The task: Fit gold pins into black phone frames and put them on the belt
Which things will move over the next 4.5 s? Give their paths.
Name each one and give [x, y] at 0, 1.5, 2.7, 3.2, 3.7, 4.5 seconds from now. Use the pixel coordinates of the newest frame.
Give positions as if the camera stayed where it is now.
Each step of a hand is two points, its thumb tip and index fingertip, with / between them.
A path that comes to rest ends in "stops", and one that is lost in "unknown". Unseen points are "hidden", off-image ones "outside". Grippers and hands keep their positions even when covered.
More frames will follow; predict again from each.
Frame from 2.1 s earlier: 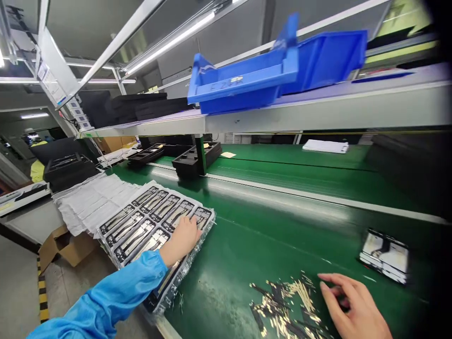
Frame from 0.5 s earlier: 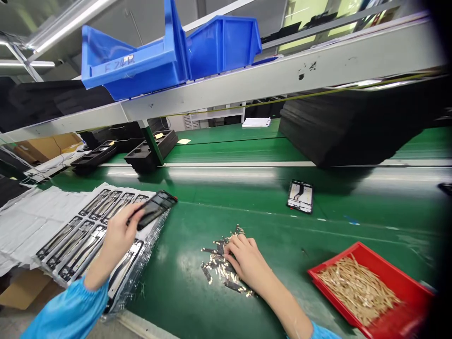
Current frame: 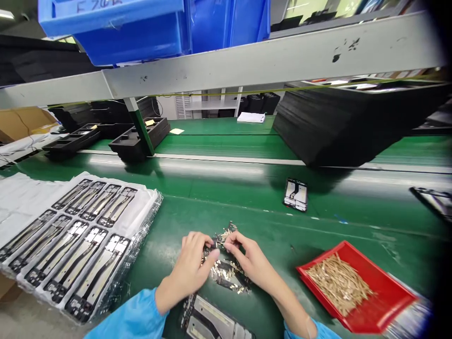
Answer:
small black and gold pin strip: hidden [229, 237] [243, 294] [238, 318] [241, 315] [234, 324]
left hand: [217, 254]/[216, 254] [216, 245]/[222, 224] [246, 305]/[235, 320] [249, 315]/[252, 299] [234, 311]/[235, 281] outside/[215, 295]
right hand: [225, 243]/[227, 251] [230, 239]/[232, 247] [255, 310]/[244, 293] [361, 315]/[343, 293] [252, 318]/[247, 318] [238, 325]/[239, 336]

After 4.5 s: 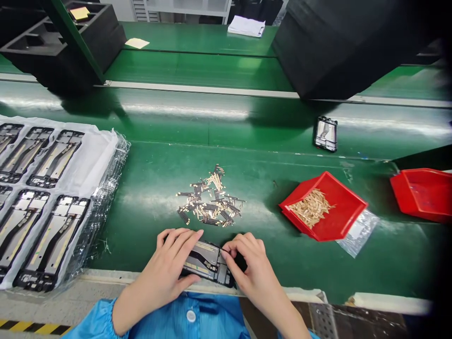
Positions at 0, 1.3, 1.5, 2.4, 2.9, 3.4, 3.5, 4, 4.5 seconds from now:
black phone frame: [205, 261] [217, 272] [218, 273] [213, 257] [212, 201] [237, 120] stops
black phone frame: [53, 242] [53, 242] [53, 242] [53, 242] [53, 242] [53, 242] [53, 239] [50, 242] [198, 261]
left hand: [196, 274]/[203, 234] [211, 289]/[216, 252] [209, 292]/[216, 248] [198, 255]/[197, 273] [175, 253]/[184, 238] [42, 246]/[40, 242] [53, 241]/[40, 238] [27, 242]/[30, 234] [199, 232]/[203, 226]
right hand: [225, 250]/[225, 257] [240, 256]/[234, 259] [241, 257]/[233, 254] [237, 263]/[239, 268] [235, 207]/[232, 207] [228, 145]/[233, 140] [228, 151]/[232, 147] [220, 187]/[218, 191] [212, 188]/[213, 193]

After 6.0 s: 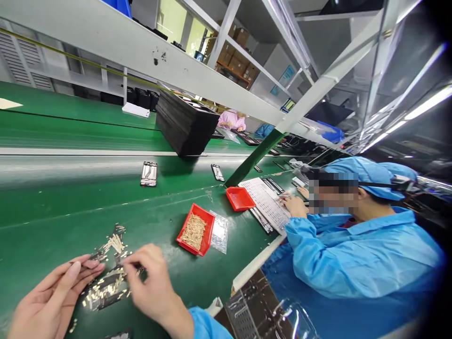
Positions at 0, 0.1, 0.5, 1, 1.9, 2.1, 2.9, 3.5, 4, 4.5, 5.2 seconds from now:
black phone frame: [119, 336] [119, 336] [119, 336] [119, 336] outside outside outside outside outside outside outside
small black and gold pin strip: hidden [98, 262] [132, 292] [132, 297] [112, 332] [109, 335] outside hidden hidden hidden hidden
right hand: [125, 268]/[122, 269] [167, 252]/[161, 251] [151, 285]/[138, 281] [147, 282]/[140, 288] [117, 328]/outside [114, 332]/outside [112, 333]/outside outside [116, 327]/[117, 338] [122, 325]/[116, 333] [122, 335]/outside

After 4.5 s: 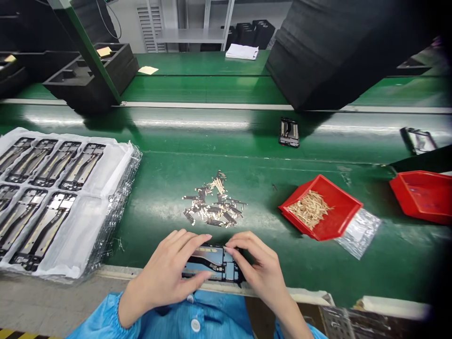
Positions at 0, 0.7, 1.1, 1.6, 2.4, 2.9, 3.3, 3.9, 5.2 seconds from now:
black phone frame: [212, 264] [213, 255] [206, 257] [212, 265] [260, 136] stops
black phone frame: [44, 230] [44, 230] [44, 230] [44, 230] [44, 230] [47, 226] [50, 234] [186, 250] [186, 250]
left hand: [207, 271]/[211, 239] [197, 246]/[200, 260] [196, 251]/[200, 264] [196, 256]/[199, 267] [45, 226]/[29, 223] [44, 220]/[25, 221] [43, 245]/[43, 228] [199, 192]/[197, 194] [193, 188]/[193, 200]
right hand: [230, 247]/[228, 249] [232, 253]/[234, 259] [225, 263]/[214, 262] [221, 269]/[219, 259] [230, 152]/[231, 146] [227, 170]/[224, 169] [201, 190]/[201, 193] [200, 190]/[203, 196] [211, 192]/[209, 192]

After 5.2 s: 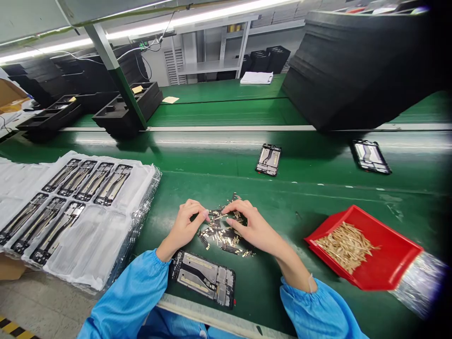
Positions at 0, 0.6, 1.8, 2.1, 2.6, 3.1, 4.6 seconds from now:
small black and gold pin strip: hidden [217, 214] [253, 291] [241, 284] [217, 273] [218, 268] [216, 263]
left hand: [207, 211]/[208, 223] [214, 221]/[221, 212] [246, 299]/[247, 317] [247, 300]/[245, 273] [208, 280]/[212, 256] [196, 294]/[201, 258] [199, 293]/[200, 265]
right hand: [226, 216]/[224, 216] [219, 219]/[218, 223] [275, 290]/[263, 287] [340, 264]/[331, 249] [227, 273]/[222, 277] [219, 267]/[222, 277] [223, 275]/[221, 262]

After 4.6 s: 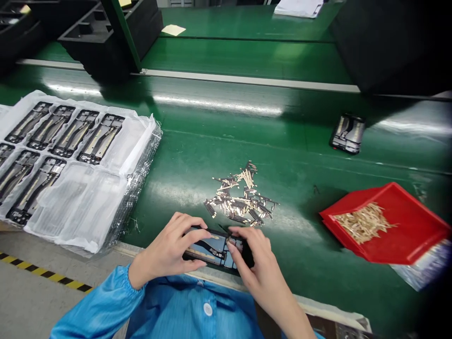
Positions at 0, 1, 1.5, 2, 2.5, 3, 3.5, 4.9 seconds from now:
black phone frame: [215, 250] [239, 272] [237, 270] [237, 252] [237, 252] [236, 257] [236, 267] [291, 102]
left hand: [206, 258]/[210, 234] [219, 281]/[233, 229] [226, 262]/[231, 232] [220, 242]/[223, 237] [218, 245]/[210, 267] [216, 252]/[224, 263] [210, 259]/[230, 268] [89, 167]/[80, 153]
right hand: [232, 243]/[230, 231] [255, 249]/[247, 253] [256, 252]/[250, 254] [256, 249]/[250, 253] [253, 252]/[249, 256] [248, 255]/[243, 253] [254, 267]/[243, 265] unknown

